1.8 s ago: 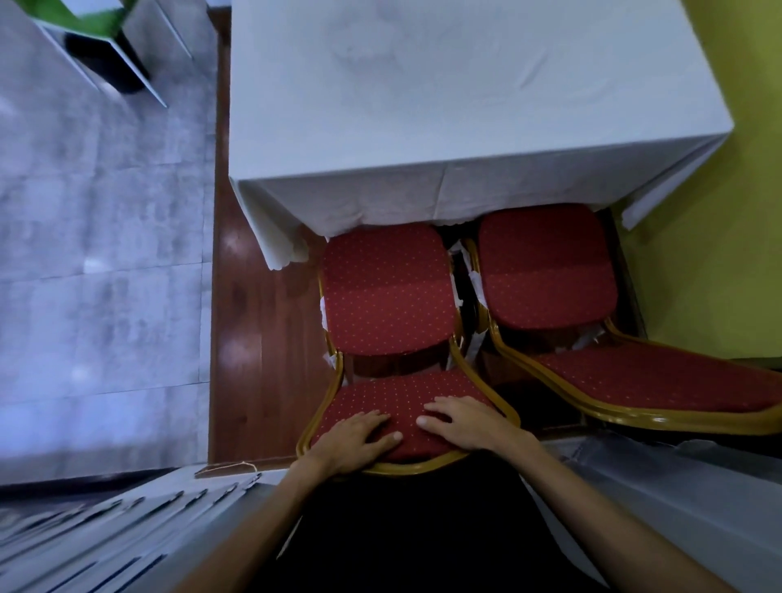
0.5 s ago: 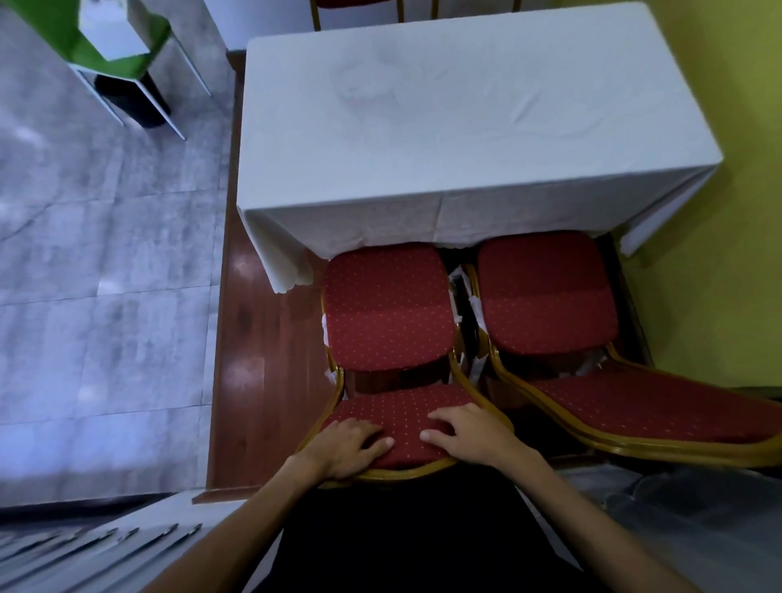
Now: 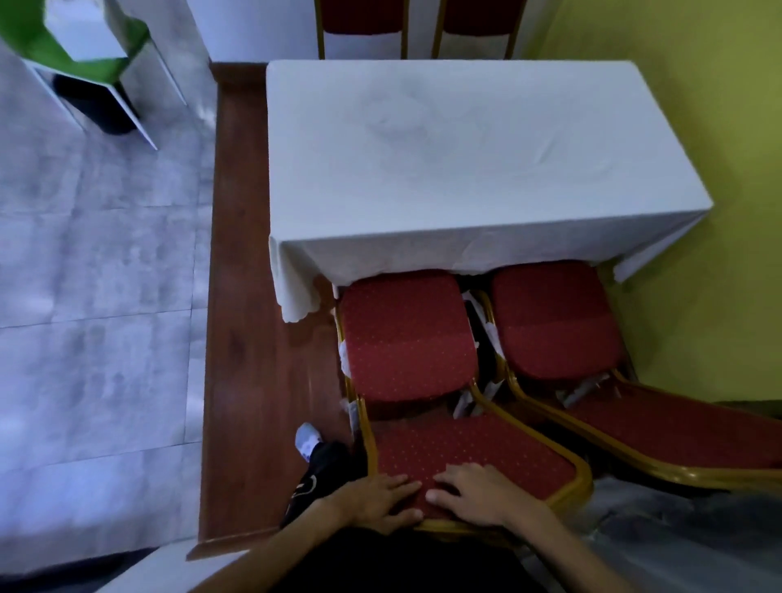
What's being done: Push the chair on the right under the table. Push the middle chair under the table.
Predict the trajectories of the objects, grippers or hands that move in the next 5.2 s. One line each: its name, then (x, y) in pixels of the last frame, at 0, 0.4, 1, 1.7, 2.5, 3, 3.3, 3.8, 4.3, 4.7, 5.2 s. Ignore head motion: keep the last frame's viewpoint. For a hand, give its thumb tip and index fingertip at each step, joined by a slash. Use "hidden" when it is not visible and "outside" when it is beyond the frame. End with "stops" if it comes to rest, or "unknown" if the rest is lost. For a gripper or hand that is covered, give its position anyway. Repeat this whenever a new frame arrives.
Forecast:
left hand: (417, 513)/(415, 477) (354, 480)/(369, 452) (301, 326)/(309, 299) (228, 132)/(239, 119) outside outside outside outside outside outside outside
right hand: (426, 490)/(433, 475) (374, 479)/(388, 470) (326, 319)/(347, 308) (279, 139)/(308, 138) outside outside outside outside outside outside outside

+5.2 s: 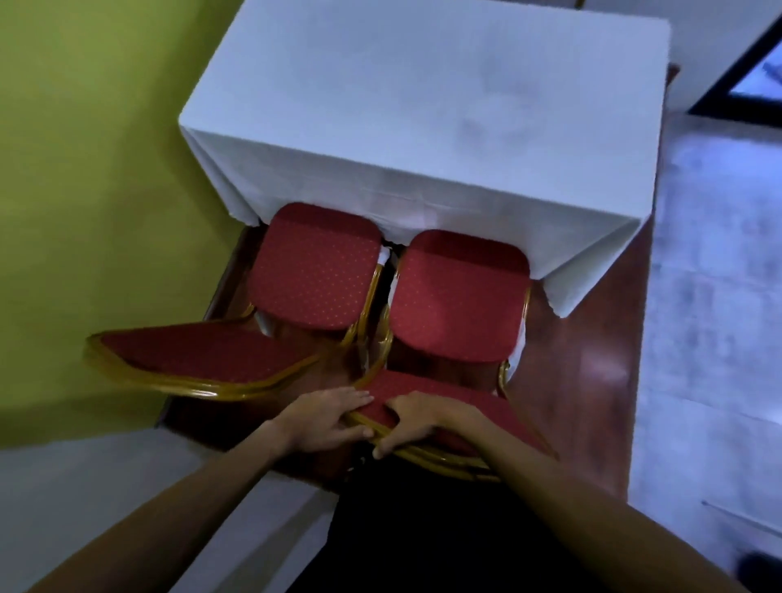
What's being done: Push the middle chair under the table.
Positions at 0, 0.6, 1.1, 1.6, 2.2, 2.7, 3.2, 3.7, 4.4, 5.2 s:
red padded chair with gold frame: (281, 320) (281, 320) (272, 310) (267, 309) (265, 290) (271, 260) (285, 260) (281, 236) (281, 214) (283, 201)
left hand: (370, 431)/(374, 394) (322, 405)/(341, 373) (182, 362)/(209, 340) (101, 363)/(142, 333) (95, 327)/(134, 304) (95, 264)/(134, 251) (153, 291)/(165, 275) (153, 253)/(165, 241) (155, 210)/(171, 195) (167, 206)/(175, 183)
right hand: (372, 454)/(385, 407) (321, 411)/(362, 392) (179, 364)/(221, 345) (141, 378)/(180, 354) (137, 344)/(177, 334) (136, 287)/(174, 287) (180, 298)/(222, 287) (184, 261)/(220, 247) (196, 226)/(224, 208) (208, 217)/(234, 194)

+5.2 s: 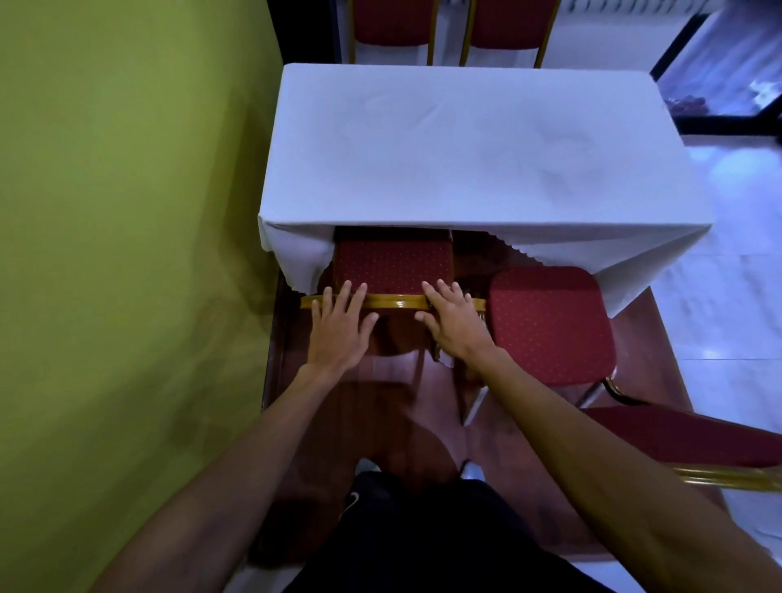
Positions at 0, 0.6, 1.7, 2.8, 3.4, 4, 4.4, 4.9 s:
red padded chair with gold frame: (393, 275) (415, 285) (415, 285) (415, 285) (415, 285) (408, 291) (393, 295) (389, 297)
red padded chair with gold frame: (580, 385) (580, 385) (581, 361) (557, 293) stops
left hand: (374, 313)/(361, 286) (612, 427)/(574, 383) (681, 442)/(643, 409) (626, 318)/(598, 296) (623, 297)/(586, 280) (532, 285)/(493, 271) (490, 301)/(459, 288) (479, 309)/(455, 303)
right hand: (418, 313)/(428, 282) (633, 418)/(629, 383) (775, 440)/(755, 409) (706, 320)/(696, 297) (691, 305)/(685, 275) (582, 305)/(567, 275) (562, 313)/(569, 300) (585, 304)/(589, 311)

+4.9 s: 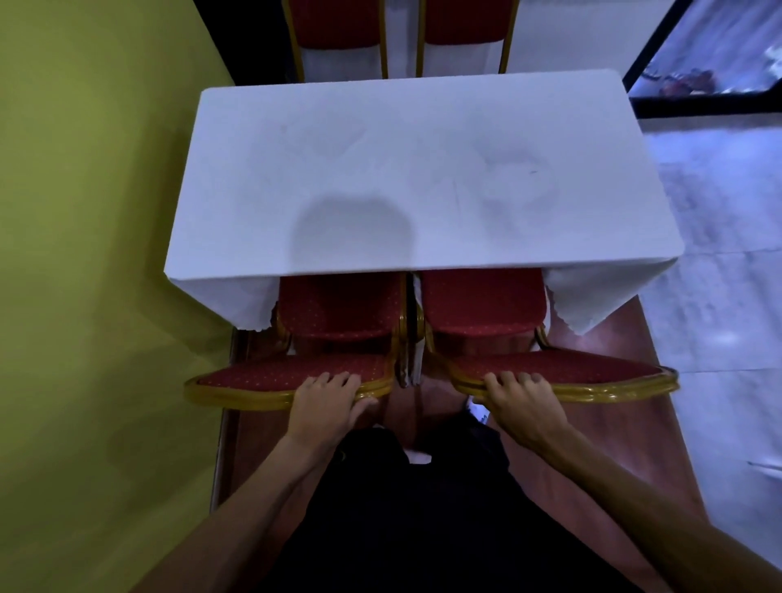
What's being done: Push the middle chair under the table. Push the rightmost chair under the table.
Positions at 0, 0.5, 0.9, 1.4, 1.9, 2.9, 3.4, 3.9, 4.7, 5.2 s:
red padded chair with gold frame: (324, 345) (322, 345) (322, 343) (347, 341) stops
red padded chair with gold frame: (503, 339) (503, 341) (504, 339) (519, 344) (554, 342) (545, 236) stops
left hand: (372, 399)/(351, 388) (374, 398)/(347, 394) (373, 393)/(358, 381) (496, 444)/(477, 394) (663, 445)/(607, 387) (746, 199)/(709, 176) (704, 95)/(677, 75) (693, 34)/(664, 18) outside outside
right hand: (498, 389)/(505, 395) (480, 393)/(503, 391) (480, 402)/(499, 395) (542, 428)/(540, 379) (642, 438)/(642, 374) (769, 192)/(751, 176) (762, 83)/(748, 77) (733, 14)/(714, 6) outside outside

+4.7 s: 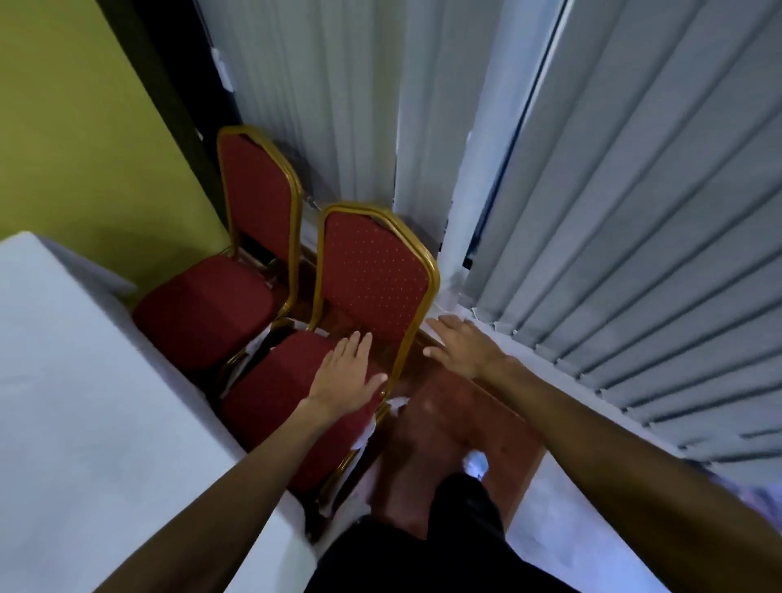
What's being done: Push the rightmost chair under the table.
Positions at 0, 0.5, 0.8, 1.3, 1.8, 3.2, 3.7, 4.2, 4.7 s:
red padded chair with gold frame: (336, 342) (336, 342) (336, 342) (336, 342) (344, 329) (292, 369) (286, 384) stops
left hand: (382, 371)/(364, 330) (419, 289)/(381, 279) (420, 244)/(381, 246) (418, 232)/(390, 251) (413, 238)/(388, 254) (335, 287)/(317, 314) (329, 314)/(312, 341) (284, 259)/(270, 292) (245, 194)/(224, 215)
right hand: (425, 346)/(428, 316) (419, 238)/(388, 214) (394, 204)/(351, 200) (366, 202)/(349, 215) (368, 208)/(349, 219) (289, 253)/(263, 267) (282, 272)/(258, 285) (266, 255)/(240, 270) (243, 146)/(224, 164)

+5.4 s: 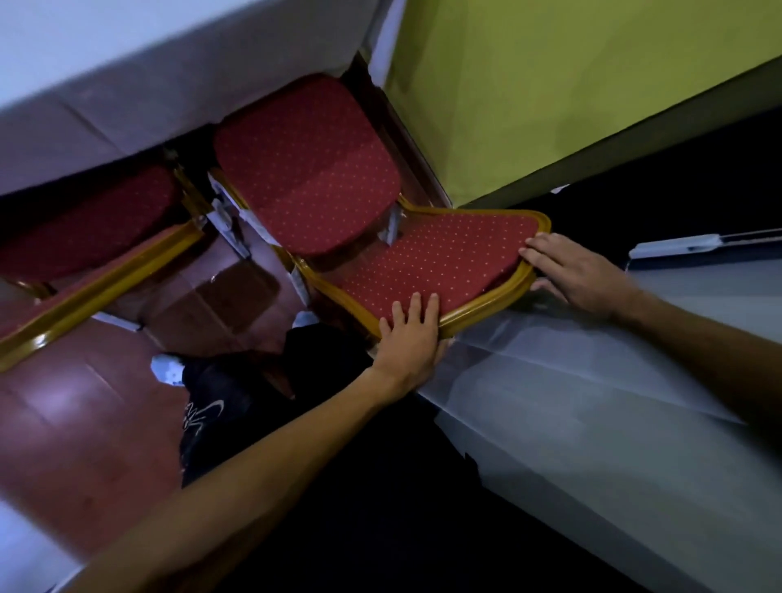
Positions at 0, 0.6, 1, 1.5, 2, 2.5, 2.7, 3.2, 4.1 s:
red padded chair with gold frame: (367, 232) (351, 209) (332, 191) (301, 126) (314, 131) (325, 138) (325, 133) (319, 149) (312, 116)
left hand: (454, 336)/(432, 294) (419, 301)/(411, 258) (394, 254)/(363, 217) (313, 141)/(286, 103) (336, 157)/(303, 114) (353, 182)/(322, 139) (354, 181)/(322, 142) (342, 204)/(312, 162) (324, 187)/(278, 143)
right hand: (528, 281)/(528, 248) (511, 235)/(511, 200) (463, 192)/(464, 162) (393, 54)/(401, 26) (408, 83)/(397, 59) (419, 134)/(401, 103) (429, 120)/(408, 92) (423, 149)/(407, 124) (403, 141)/(377, 102)

